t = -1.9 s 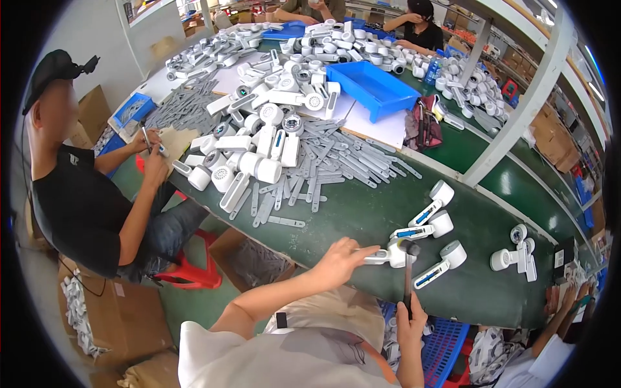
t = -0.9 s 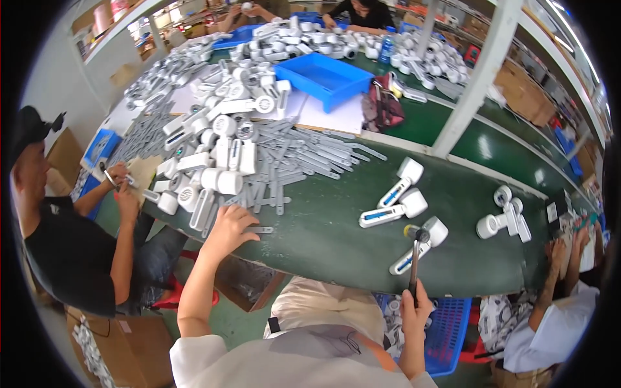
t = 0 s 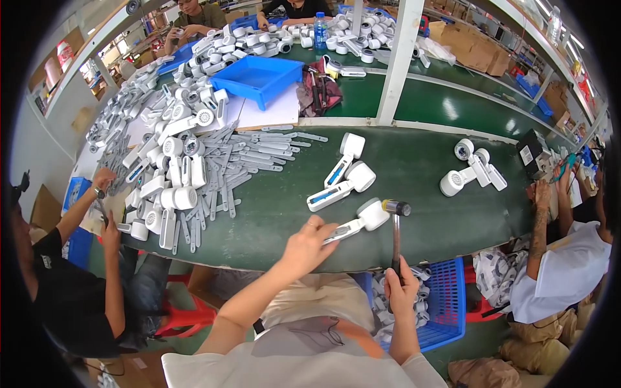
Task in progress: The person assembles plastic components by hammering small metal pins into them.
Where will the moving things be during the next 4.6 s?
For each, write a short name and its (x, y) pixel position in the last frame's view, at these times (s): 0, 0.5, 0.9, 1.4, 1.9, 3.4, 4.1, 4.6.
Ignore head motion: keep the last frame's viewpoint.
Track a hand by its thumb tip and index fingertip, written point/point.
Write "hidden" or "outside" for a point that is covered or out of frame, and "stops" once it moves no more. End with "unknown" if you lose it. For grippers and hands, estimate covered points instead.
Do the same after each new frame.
small mallet with yellow and black head: (397, 238) (387, 242) (376, 249) (366, 255) (369, 249) (340, 266) (351, 262) (358, 260)
white handheld fan housing: (358, 223) (344, 227) (343, 229) (343, 230) (345, 229) (341, 229) stops
gray plastic cover strip: (337, 233) (330, 233) (329, 234) (328, 235) (328, 233) (329, 234) (321, 240) (318, 239)
left hand: (335, 243)/(335, 228) (325, 233)/(329, 220) (329, 238)/(330, 224) (330, 238)/(331, 225) (332, 234)/(330, 229) (314, 249)/(309, 236) stops
right hand: (388, 270)/(393, 253) (381, 276)/(386, 257) (377, 280)/(381, 261) (371, 283)/(375, 264) (375, 276)/(378, 257) (350, 292)/(351, 271) (357, 291)/(359, 270) (365, 287)/(368, 268)

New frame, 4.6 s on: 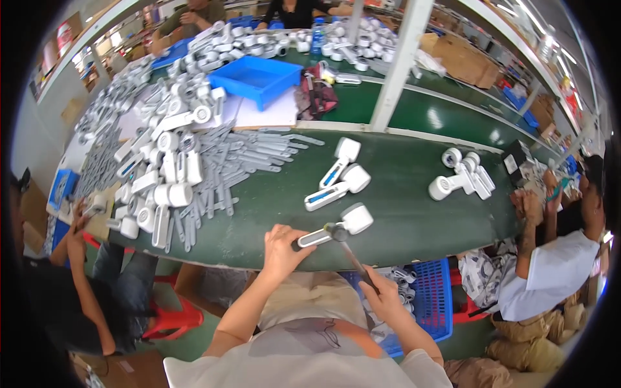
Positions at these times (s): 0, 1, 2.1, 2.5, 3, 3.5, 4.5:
small mallet with yellow and black head: (353, 258) (369, 229) (370, 233) (378, 233) (367, 239) (372, 242) (351, 235)
white handheld fan housing: (336, 230) (194, 182) hidden hidden hidden hidden hidden
white handheld fan housing: (340, 189) (340, 189) (340, 189) (336, 189) (322, 215) (326, 213) (327, 214)
gray plastic cover strip: hidden hidden hidden (302, 205) (285, 229) (312, 217) (310, 218)
left hand: (310, 248)/(307, 237) (185, 200)/(182, 182) (244, 187)/(244, 176) (317, 211)/(307, 198) (297, 234)/(291, 220) (310, 220)/(315, 207) (312, 222)/(312, 206)
right hand: (361, 284)/(363, 266) (369, 260)/(369, 244) (368, 263)/(369, 247) (373, 264)/(374, 247) (366, 269)/(367, 252) (371, 273)/(372, 256) (363, 258)/(364, 241)

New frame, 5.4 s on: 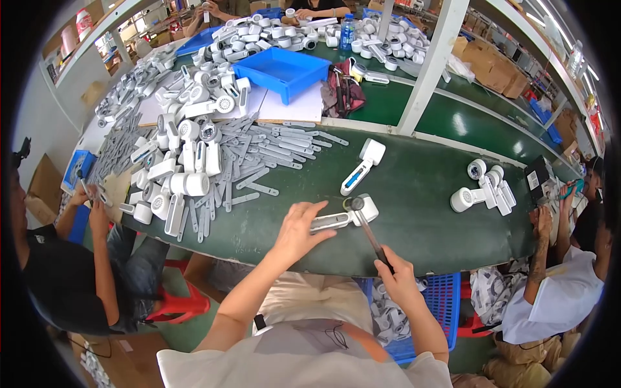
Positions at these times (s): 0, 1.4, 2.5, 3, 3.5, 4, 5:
small mallet with yellow and black head: (371, 236) (356, 249) (353, 250) (342, 251) (375, 237) (393, 224) (389, 220)
left hand: (327, 230)/(323, 209) (319, 239)/(312, 229) (318, 237)/(311, 229) (318, 236)/(311, 228) (319, 236)/(313, 228) (315, 229)/(322, 210) (247, 161)/(251, 155)
right hand: (377, 263)/(379, 247) (358, 278)/(362, 258) (360, 277)/(363, 261) (353, 278)/(357, 260) (382, 265)/(385, 250) (389, 257)/(389, 243) (387, 252)/(385, 238)

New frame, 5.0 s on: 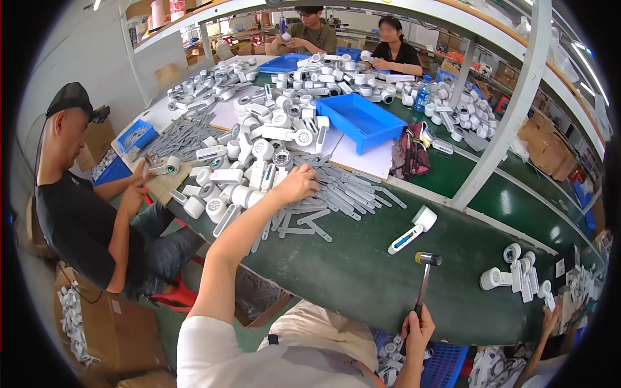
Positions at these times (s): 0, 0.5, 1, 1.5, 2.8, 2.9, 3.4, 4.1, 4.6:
small mallet with yellow and black head: (424, 284) (426, 284) (422, 288) (408, 295) (406, 298) (400, 294) (385, 299) (370, 297) (388, 301)
white handheld fan housing: (414, 231) (414, 231) (405, 246) (382, 271) (388, 273) stops
gray plastic cover strip: hidden hidden (381, 246) (353, 265) (370, 269) stops
left hand: (310, 194)/(315, 190) (363, 191)/(362, 188) (382, 261)/(375, 248) (352, 274)/(354, 262) (372, 270)/(376, 264) (371, 270)/(373, 266) (363, 277)/(363, 265) (359, 278)/(358, 267) (361, 280)/(361, 269)
right hand: (413, 312)/(415, 299) (415, 311)/(417, 298) (409, 315)/(414, 301) (398, 323)/(402, 309) (398, 323)/(407, 309) (399, 323)/(406, 308) (391, 326)/(399, 309) (373, 324)/(381, 308) (386, 328)/(394, 314)

